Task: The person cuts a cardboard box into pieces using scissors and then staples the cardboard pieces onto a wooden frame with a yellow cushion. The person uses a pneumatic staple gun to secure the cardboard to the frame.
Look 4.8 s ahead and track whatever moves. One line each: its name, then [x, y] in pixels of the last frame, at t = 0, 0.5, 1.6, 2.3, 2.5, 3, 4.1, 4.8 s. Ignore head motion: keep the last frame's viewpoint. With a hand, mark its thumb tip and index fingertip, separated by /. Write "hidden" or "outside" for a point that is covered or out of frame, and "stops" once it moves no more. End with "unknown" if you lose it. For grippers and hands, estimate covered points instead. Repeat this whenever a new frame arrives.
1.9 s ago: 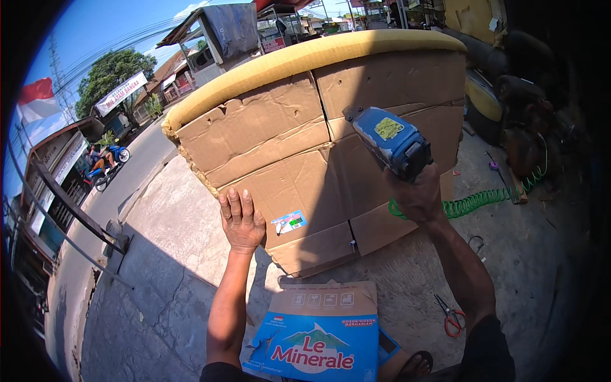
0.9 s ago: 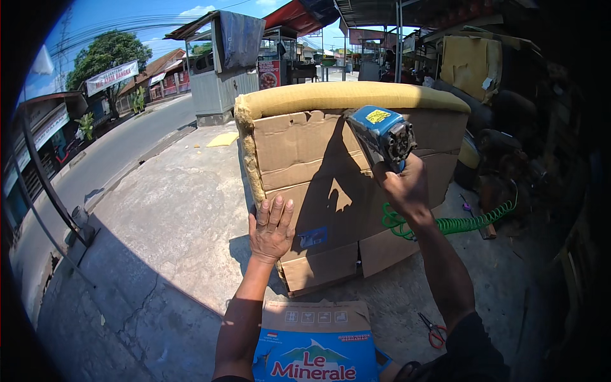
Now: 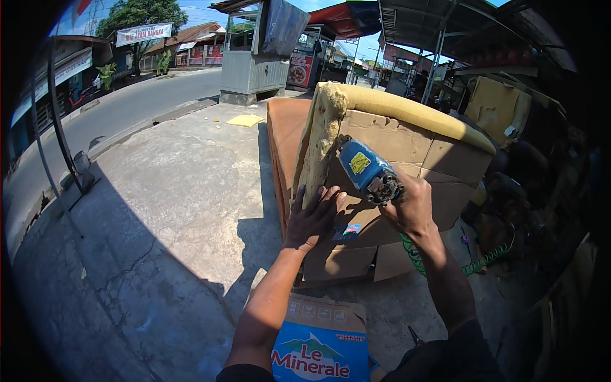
blue pneumatic staple gun: [368, 170] [362, 173] [343, 232] [330, 256] [328, 262] [324, 271] [316, 291] [316, 292]
left hand: [330, 214]/[342, 195] [327, 218]/[334, 199] [318, 224]/[302, 200] [305, 260]/[297, 245] [303, 263]/[300, 249] [298, 262]/[297, 261] [285, 277]/[279, 257] [263, 295]/[257, 296]
right hand: [380, 193]/[380, 167] [375, 198]/[375, 168] [363, 243]/[356, 218] [354, 259]/[343, 241] [351, 263]/[341, 247] [344, 272]/[336, 259] [333, 292]/[326, 281] [330, 293]/[326, 283]

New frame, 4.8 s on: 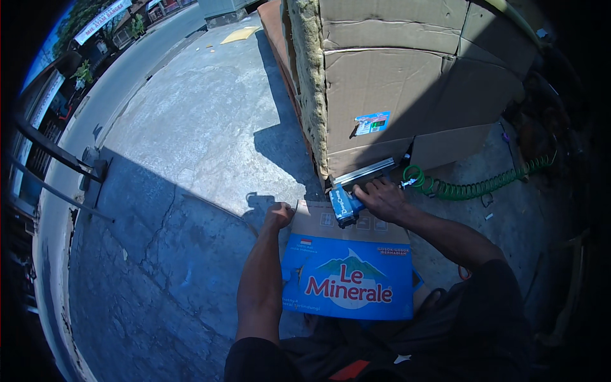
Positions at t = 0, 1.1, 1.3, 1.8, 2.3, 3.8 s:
blue pneumatic staple gun: [347, 201] [479, 218] [498, 194] [496, 141] [494, 138] [507, 134]
left hand: [293, 210]/[289, 212] [393, 130]/[418, 117] [389, 129]/[412, 115] [382, 131]/[406, 118] [380, 130]/[406, 117] [376, 130]/[401, 118]
right hand: [364, 200]/[357, 188] [444, 238]/[440, 224] [448, 218]/[444, 205] [439, 148]/[450, 137] [454, 148]/[463, 134] [487, 137]/[486, 133]

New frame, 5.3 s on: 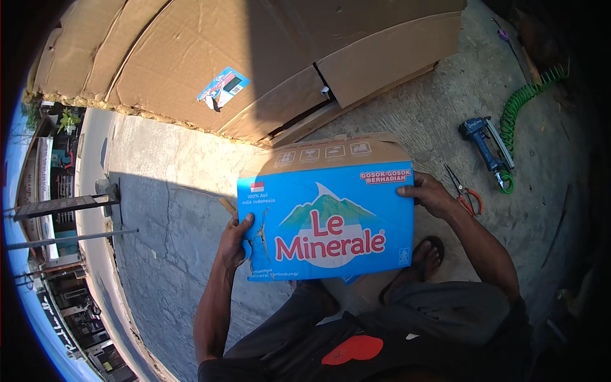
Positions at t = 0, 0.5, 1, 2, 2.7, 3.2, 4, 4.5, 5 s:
cardboard sheet with large Le Minerale logo: [327, 218] [350, 124] hidden [526, 118] stops
cardboard piece with blue label and dark stripe: [361, 286] [361, 286] [351, 229] [331, 109] [340, 95] [345, 94] [336, 90] [336, 91] [344, 103]
left hand: [250, 215]/[258, 210] [188, 210]/[195, 170] [303, 185]/[289, 169] [245, 136]/[244, 136] [253, 144]/[242, 154] [253, 142]/[245, 150] [255, 142]/[245, 153] stops
right hand: [401, 190]/[395, 183] [548, 83]/[537, 51] unknown

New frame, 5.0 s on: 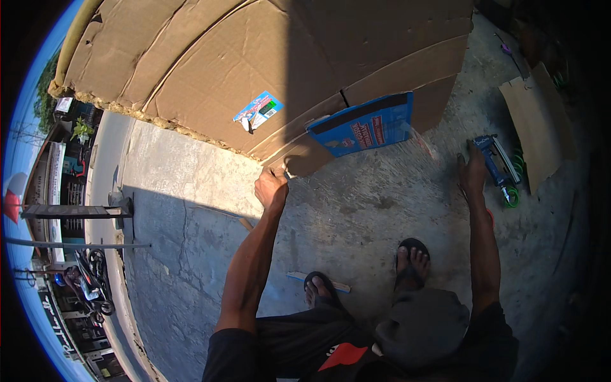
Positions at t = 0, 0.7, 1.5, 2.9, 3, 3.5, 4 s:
blue pneumatic staple gun: [496, 160] [372, 188] [291, 191] [317, 192] [315, 192] [319, 192] [320, 195]
cardboard piece with blue label and dark stripe: [365, 127] [370, 125] [377, 114] [386, 127] stops
left hand: [282, 165]/[274, 175] [289, 163]/[284, 169] [302, 164]/[296, 165] [319, 175]/[314, 175] [317, 176]/[314, 175] [318, 178]/[315, 176] [312, 180]/[312, 179]
right hand: [461, 158]/[470, 140] [398, 194]/[383, 174] [326, 182]/[308, 172] [345, 190]/[330, 181] stops

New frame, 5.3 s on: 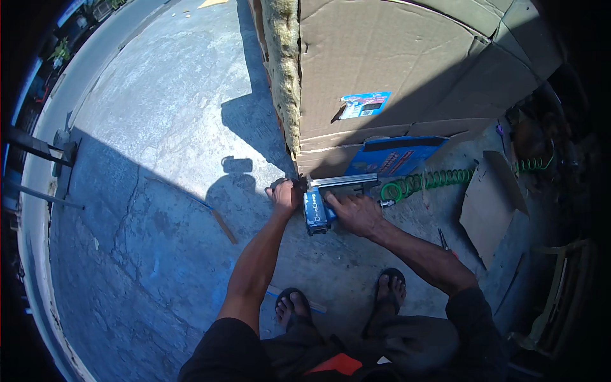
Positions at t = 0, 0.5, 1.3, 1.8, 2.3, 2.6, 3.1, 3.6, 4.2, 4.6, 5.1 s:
blue pneumatic staple gun: [322, 204] [405, 214] [431, 172] [436, 172] [394, 185] [385, 185] [370, 190] [355, 198] [342, 197] [331, 202] [409, 217]
cardboard piece with blue label and dark stripe: [394, 157] [403, 149] [394, 142] [386, 143] [378, 144] [382, 143] [389, 142] [391, 144] [394, 147] stops
left hand: [300, 185]/[297, 187] [366, 176]/[379, 171] [364, 156]/[382, 153] unknown
right hand: [340, 212]/[333, 198] [394, 220]/[394, 222] [421, 169]/[419, 167] [426, 169]/[422, 166] [376, 183]/[372, 181] [370, 183]/[367, 182] [355, 188]/[351, 188] [340, 194]/[337, 195] [329, 195]/[328, 194] [322, 199]/[320, 200] [403, 230]/[401, 232]

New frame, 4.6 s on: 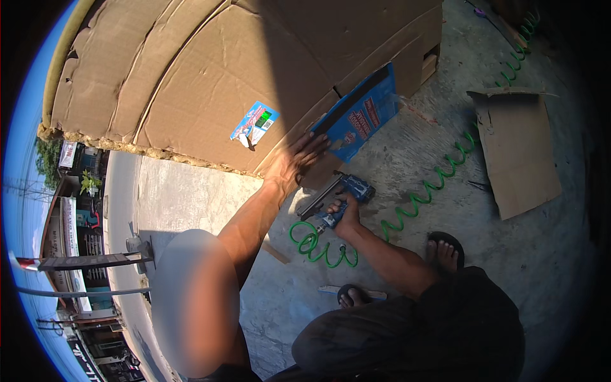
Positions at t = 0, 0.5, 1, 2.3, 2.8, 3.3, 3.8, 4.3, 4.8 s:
blue pneumatic staple gun: [345, 193] [420, 176] [523, 158] hidden [571, 180] stops
cardboard sheet with large Le Minerale logo: [517, 151] [517, 151] [517, 151] [557, 84] hidden [556, 111] [506, 110] [474, 129] [499, 80]
cardboard piece with blue label and dark stripe: [359, 117] [359, 117] [377, 93] stops
red-handled scissors: [482, 186] [482, 186] [482, 186] [482, 186] [482, 186] hidden hidden hidden [510, 178]
left hand: [306, 166]/[327, 149] [321, 158]/[327, 145] [457, 128]/[452, 122] [454, 106]/[444, 90] [505, 17]/[478, 12] outside/[501, 2] [475, 18]/[473, 26] [441, 45]/[430, 45] [474, 2]/[464, 2]
right hand: [339, 194]/[339, 194] [417, 188]/[420, 191] [522, 185]/[522, 164] [568, 106]/[565, 96] unknown

